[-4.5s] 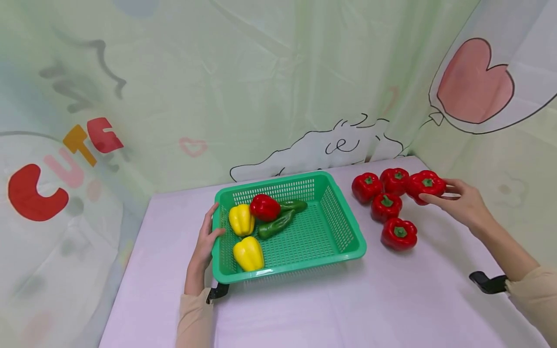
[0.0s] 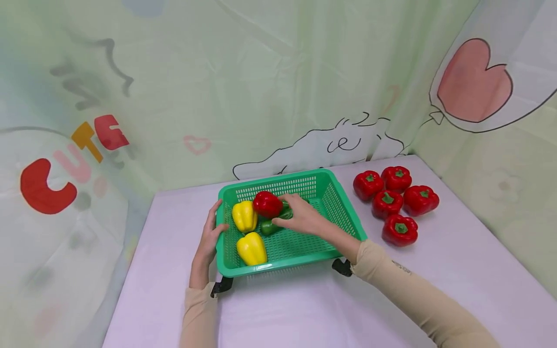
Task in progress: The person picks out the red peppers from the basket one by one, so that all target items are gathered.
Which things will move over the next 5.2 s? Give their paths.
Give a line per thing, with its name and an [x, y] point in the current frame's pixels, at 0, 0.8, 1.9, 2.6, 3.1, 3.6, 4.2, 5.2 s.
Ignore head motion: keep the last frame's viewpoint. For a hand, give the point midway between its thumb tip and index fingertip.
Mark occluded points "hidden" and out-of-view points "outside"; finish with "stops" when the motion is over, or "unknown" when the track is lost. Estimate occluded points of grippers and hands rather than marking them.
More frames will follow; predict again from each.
red bell pepper: [267, 204] [269, 212] [270, 219] [268, 221] [274, 219] [283, 215] [306, 208] [390, 182]
right hand: [289, 210] [283, 206] [288, 216] [286, 220] [287, 214] [295, 212] [317, 204] [402, 177]

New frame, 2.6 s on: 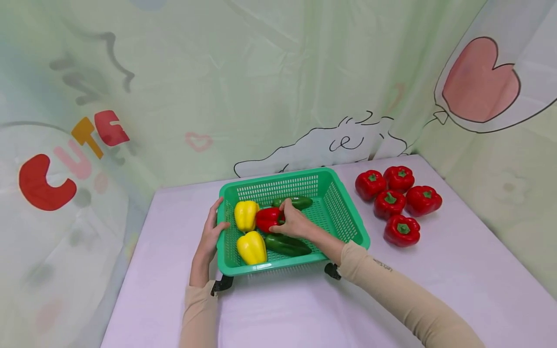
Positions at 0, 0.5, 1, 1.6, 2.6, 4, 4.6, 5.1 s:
red bell pepper: [269, 219] [275, 218] [285, 214] [308, 207] [393, 182] [451, 228] [443, 230] [439, 231]
right hand: [287, 219] [288, 213] [296, 211] [319, 204] [406, 177] [467, 220] [457, 224] [451, 224]

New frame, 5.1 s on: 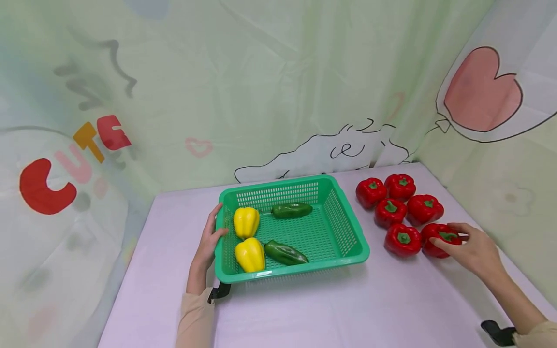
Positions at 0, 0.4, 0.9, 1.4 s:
right hand: [453, 234] [454, 234] [461, 228] [454, 216]

